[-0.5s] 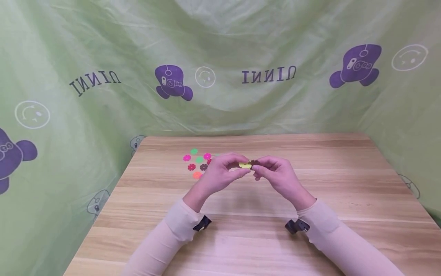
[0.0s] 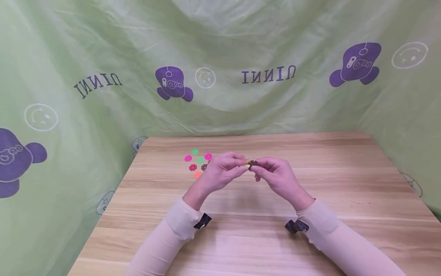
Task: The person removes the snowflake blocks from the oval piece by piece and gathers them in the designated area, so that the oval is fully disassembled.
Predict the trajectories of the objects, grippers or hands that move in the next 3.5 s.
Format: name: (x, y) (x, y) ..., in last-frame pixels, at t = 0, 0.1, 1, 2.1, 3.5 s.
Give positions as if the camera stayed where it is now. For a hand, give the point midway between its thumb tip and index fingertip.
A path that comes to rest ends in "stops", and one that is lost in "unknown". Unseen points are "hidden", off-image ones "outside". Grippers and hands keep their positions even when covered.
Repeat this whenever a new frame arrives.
yellow snowflake block: (247, 165) (247, 165) hidden (220, 184) (220, 187)
left hand: (249, 168) (248, 169) (240, 169) (221, 184) (246, 168)

